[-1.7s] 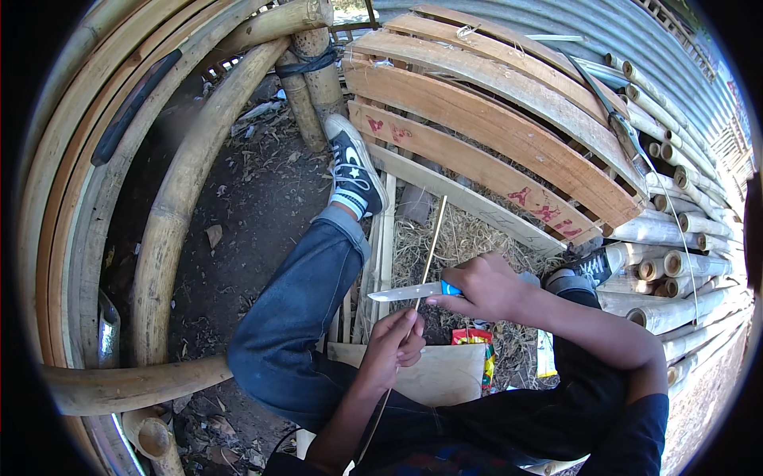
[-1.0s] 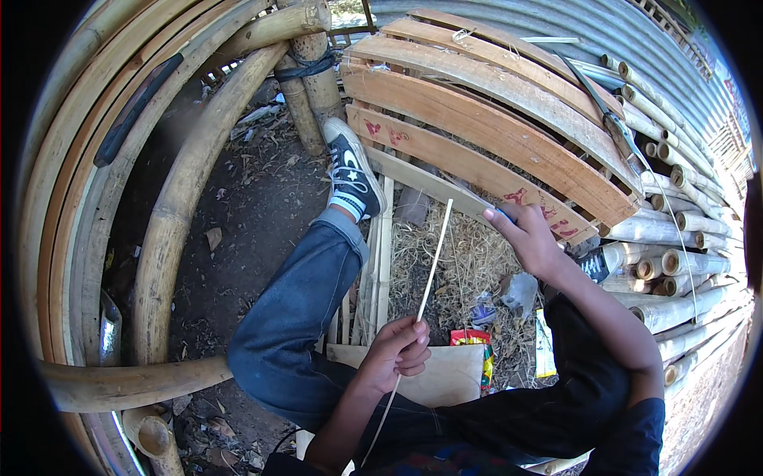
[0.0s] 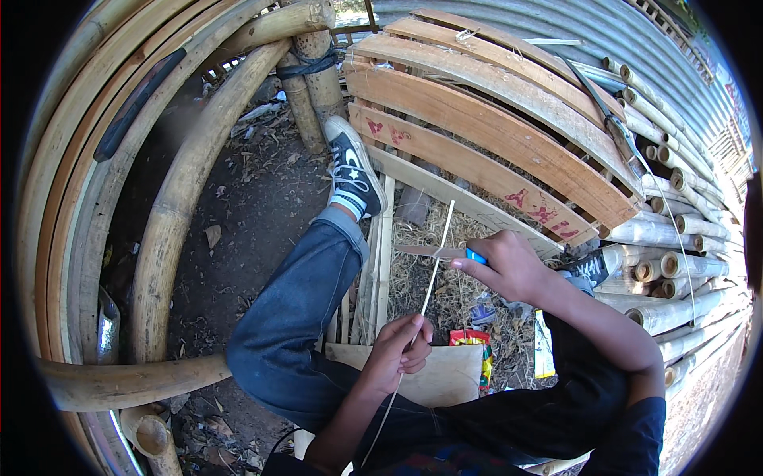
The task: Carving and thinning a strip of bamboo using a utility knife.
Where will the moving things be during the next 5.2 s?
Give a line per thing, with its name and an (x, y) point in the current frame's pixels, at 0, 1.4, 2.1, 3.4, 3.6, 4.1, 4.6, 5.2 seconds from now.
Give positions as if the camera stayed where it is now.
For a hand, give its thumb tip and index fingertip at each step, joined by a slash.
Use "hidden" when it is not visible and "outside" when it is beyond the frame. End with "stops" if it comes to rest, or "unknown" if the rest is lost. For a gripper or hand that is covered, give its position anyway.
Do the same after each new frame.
blue-handled knife: (458, 253) (509, 195) (495, 69) (457, 231) (431, 257) (443, 249) (446, 251) (454, 238)
thin bamboo strip: (417, 331) (417, 309) (394, 243) (411, 286) (408, 291) (419, 297) (424, 299) (430, 302)
left hand: (415, 316)/(427, 338) (414, 312)/(420, 337) (393, 157)/(412, 197) (414, 273)/(432, 294) (415, 275)/(430, 296) (423, 280)/(429, 309) unknown
right hand: (456, 265)/(482, 266) (507, 196)/(521, 225) (475, 75)/(487, 101) (451, 246)/(480, 250) (433, 276)/(460, 260) (452, 251)/(484, 252) (455, 262)/(482, 256) (459, 251)/(482, 241)

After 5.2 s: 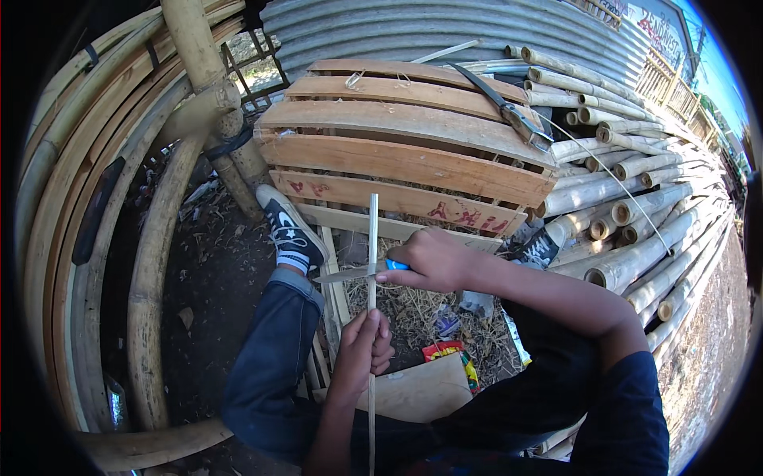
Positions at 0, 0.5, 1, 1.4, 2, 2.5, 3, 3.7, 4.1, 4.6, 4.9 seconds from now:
blue-handled knife: (378, 268) (391, 199) (406, 185) (416, 177) (423, 169) (423, 169) (421, 160) (417, 251) (404, 237) (428, 176) (432, 200)
thin bamboo strip: (372, 328) (382, 332) (385, 335) (387, 334) (388, 334) (389, 337) (391, 316) (402, 327) (388, 333) (376, 374) (357, 369)
left hand: (371, 309)/(381, 333) (382, 318)/(393, 343) (381, 315)/(396, 343) (381, 315)/(398, 339) (388, 315)/(397, 334) (385, 312)/(405, 328) (386, 270)/(406, 290) (413, 296)/(420, 312) (394, 303)/(403, 319) (378, 369)/(392, 385) (353, 349)/(375, 364)
right hand: (382, 278)/(407, 262) (397, 210)/(411, 235) (393, 218)/(391, 226) (404, 196)/(391, 217) (409, 189)/(401, 203) (404, 196)/(409, 202) (427, 171)/(426, 205) (414, 263)/(443, 263) (400, 259)/(433, 247) (422, 180)/(451, 198) (428, 207)/(456, 231)

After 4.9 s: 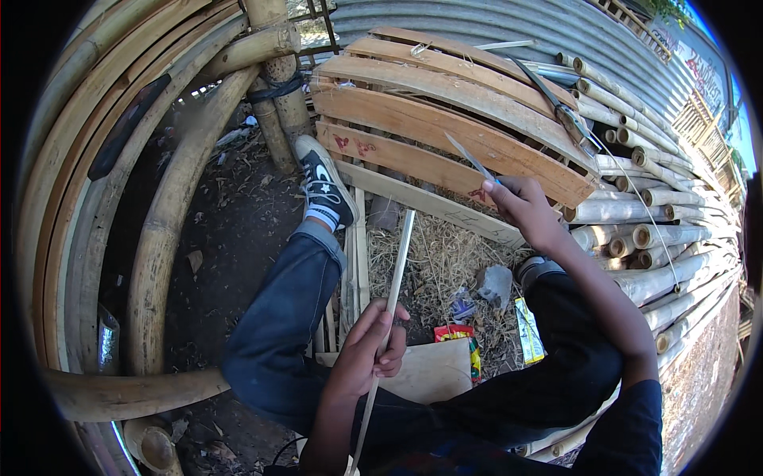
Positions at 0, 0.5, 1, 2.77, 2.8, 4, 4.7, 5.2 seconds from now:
blue-handled knife: (488, 176) (418, 255) (452, 201) (425, 269) (421, 275) (469, 181) (469, 167) (438, 210)
thin bamboo strip: (385, 333) (391, 328) (402, 328) (396, 335) (397, 335) (392, 337) (393, 351) (404, 347)
left hand: (386, 311)/(405, 331) (395, 293)/(405, 301) (400, 298)/(413, 299) (396, 302)/(411, 311) (396, 303)/(411, 312) (395, 306)/(404, 310) (391, 323)/(402, 325) (407, 315)/(415, 319)
right hand: (485, 181)/(503, 212) (416, 264)/(453, 262) (458, 197)/(478, 230) (426, 281)/(459, 270) (425, 274)/(459, 267) (461, 190)/(484, 212) (451, 183)/(480, 202) (423, 242)/(431, 246)

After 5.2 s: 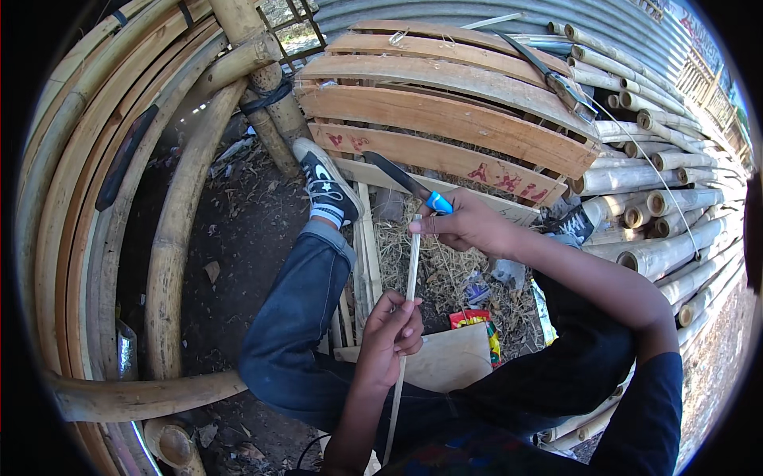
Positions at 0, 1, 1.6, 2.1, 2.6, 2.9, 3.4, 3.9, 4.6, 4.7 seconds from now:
blue-handled knife: (427, 195) (423, 202) (419, 242) (417, 217) (468, 144) (444, 193) (420, 236) (423, 223) (425, 198) (423, 219)
thin bamboo strip: (405, 336) (397, 309) (398, 312) (396, 320) (429, 313) (404, 302) (403, 296) (408, 303) (399, 320) (405, 324)
left hand: (407, 304)/(417, 307) (388, 308)/(403, 315) (385, 308)/(404, 324) (388, 315)/(409, 332) (417, 317)/(437, 336) (397, 285)/(421, 296) (394, 276)/(411, 280) (400, 296)/(413, 302) (395, 303)/(411, 324) (399, 309)/(414, 329)
right hand: (414, 229)/(425, 232) (415, 230)/(446, 230) (419, 241)/(451, 239) (413, 234)/(442, 240) (467, 148)/(483, 186) (449, 206)/(469, 223) (422, 255)/(454, 249) (430, 214)/(455, 221) (419, 228)/(450, 235) (418, 232)/(451, 240)

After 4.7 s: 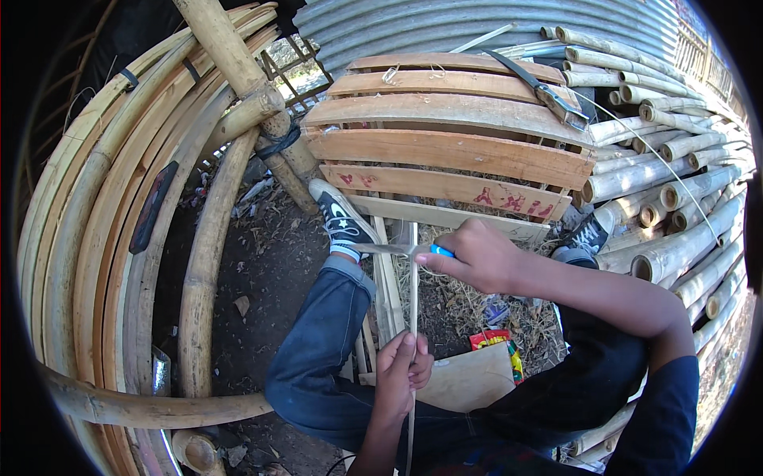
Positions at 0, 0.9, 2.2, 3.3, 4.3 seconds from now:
blue-handled knife: (423, 250) (419, 267) (419, 249) (562, 69) (677, 241)
thin bamboo strip: (412, 347) (406, 339) (396, 349) (507, 286) (573, 96)
left hand: (406, 334)/(422, 351) (401, 334)/(419, 352) (396, 340)/(408, 356) (466, 385)/(474, 385) outside
right hand: (416, 263)/(454, 267) (422, 267)/(459, 263) (415, 258)/(451, 249) (537, 90)/(555, 98) (668, 238)/(677, 241)

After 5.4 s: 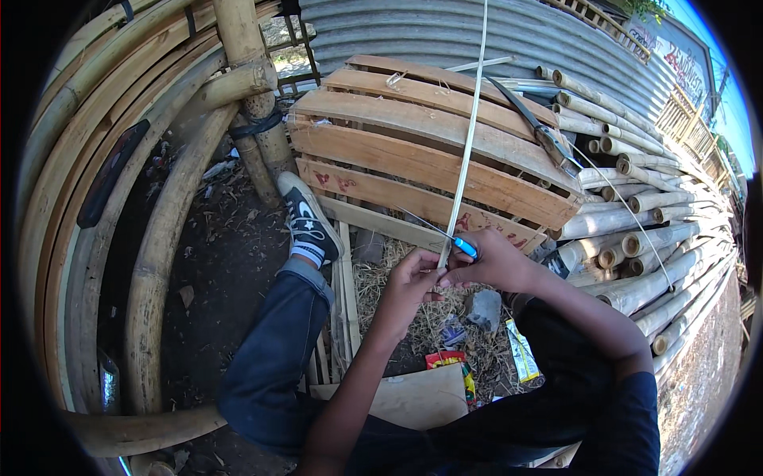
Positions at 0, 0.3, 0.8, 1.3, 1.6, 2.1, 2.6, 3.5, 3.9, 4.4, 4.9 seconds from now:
blue-handled knife: (451, 238) (477, 213) (429, 284) (437, 258) (413, 304) (438, 259) (427, 286) (424, 256) (443, 220) (400, 286) (409, 298)
thin bamboo strip: (471, 133) (470, 142) (446, 156) (432, 167) (421, 170) (419, 173) (415, 171) (410, 173) (412, 177) (414, 173) (416, 170)
left hand: (441, 267)/(442, 263) (446, 272)/(459, 284) (418, 297)/(429, 314) (412, 307)/(425, 323) (410, 309)/(419, 324) (411, 316)/(420, 334) (416, 315)/(425, 333) (414, 321)/(421, 336) (412, 331)/(416, 339) (408, 324)/(402, 331) (396, 317)/(412, 335)
right hand: (446, 273)/(469, 265) (476, 222)/(489, 246) (431, 289)/(456, 293) (431, 281)/(455, 286) (414, 313)/(440, 310) (435, 264)/(458, 276) (429, 284)/(454, 290) (418, 277)/(451, 279) (427, 246)/(459, 255) (400, 297)/(437, 288) (410, 304)/(436, 307)

